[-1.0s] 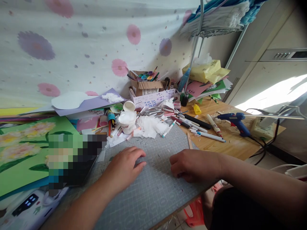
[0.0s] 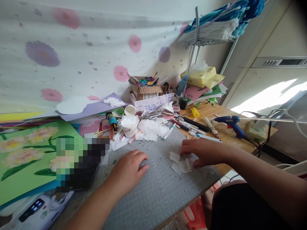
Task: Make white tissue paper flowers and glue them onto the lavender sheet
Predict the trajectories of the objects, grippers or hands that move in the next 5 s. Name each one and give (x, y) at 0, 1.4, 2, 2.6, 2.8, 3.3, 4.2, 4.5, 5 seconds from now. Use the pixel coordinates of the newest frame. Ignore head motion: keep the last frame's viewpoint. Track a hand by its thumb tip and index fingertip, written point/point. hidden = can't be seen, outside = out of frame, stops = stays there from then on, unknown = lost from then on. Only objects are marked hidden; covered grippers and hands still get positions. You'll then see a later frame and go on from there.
white tissue scraps: (185, 165) (171, 148) hidden hidden hidden hidden hidden hidden hidden
right hand: (196, 167)/(181, 158) (172, 142)/(169, 144) (172, 144)/(168, 141) (177, 147)/(176, 149) (169, 141)/(169, 143) (167, 136)/(162, 134) (175, 151)/(168, 145) (176, 148)/(171, 149) (175, 149)/(172, 152)

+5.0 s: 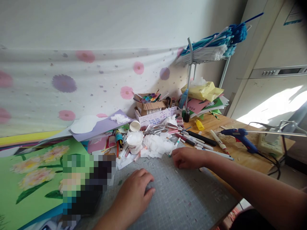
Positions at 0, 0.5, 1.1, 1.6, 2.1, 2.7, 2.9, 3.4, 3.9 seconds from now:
lavender sheet with white tissue flowers: hidden hidden (99, 124) (97, 106) (204, 210) outside outside outside outside
left hand: (152, 191)/(155, 187) (152, 194)/(155, 186) (152, 194)/(155, 186) (152, 192)/(154, 186) (114, 159)/(145, 160) (149, 171)/(150, 166) (147, 172)/(145, 166) (134, 181)/(131, 168) outside
right hand: (183, 168)/(180, 171) (165, 143)/(163, 145) (110, 127)/(109, 123) (115, 90)/(113, 91) unknown

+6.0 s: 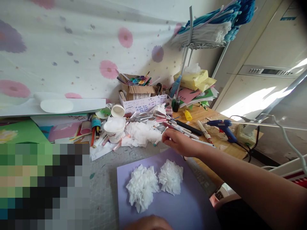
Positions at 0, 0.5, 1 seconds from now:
right hand: (165, 142)/(163, 145) (161, 149)/(160, 152) (165, 181)/(165, 188)

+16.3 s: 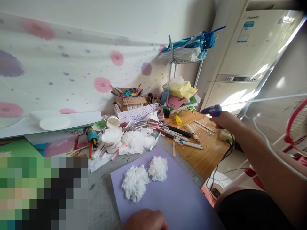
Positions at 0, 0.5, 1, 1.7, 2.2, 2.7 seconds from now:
blue hot glue gun: (213, 112) (196, 139) (181, 149) (176, 157) stops
small white tissue square: hidden hidden (152, 219) (117, 189) (115, 181) (148, 171)
right hand: (206, 121)/(206, 121) (194, 150)/(190, 149) (181, 163)/(176, 162) (176, 172)/(174, 172) (176, 174)/(174, 175) (175, 179)/(169, 174)

